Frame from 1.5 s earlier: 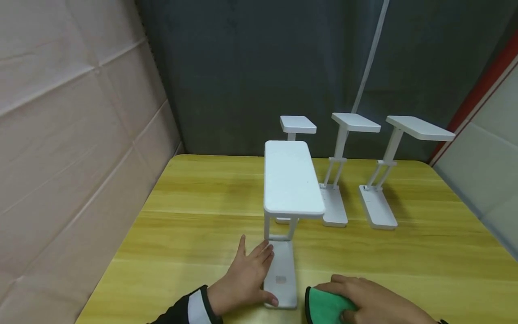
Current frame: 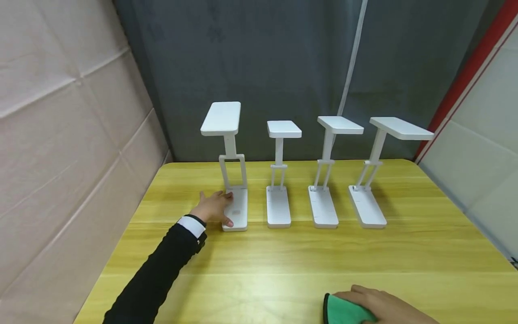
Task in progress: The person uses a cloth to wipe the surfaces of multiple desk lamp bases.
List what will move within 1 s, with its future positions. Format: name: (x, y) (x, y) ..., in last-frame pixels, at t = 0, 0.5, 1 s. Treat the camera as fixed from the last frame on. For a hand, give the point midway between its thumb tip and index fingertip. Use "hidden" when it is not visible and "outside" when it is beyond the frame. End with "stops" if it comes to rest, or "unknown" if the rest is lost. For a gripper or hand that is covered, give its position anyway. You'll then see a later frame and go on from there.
green cloth with black trim: (348, 312) (389, 277) (412, 245)
left hand: (234, 212) (233, 228) (210, 242)
right hand: (346, 316) (388, 260) (413, 244)

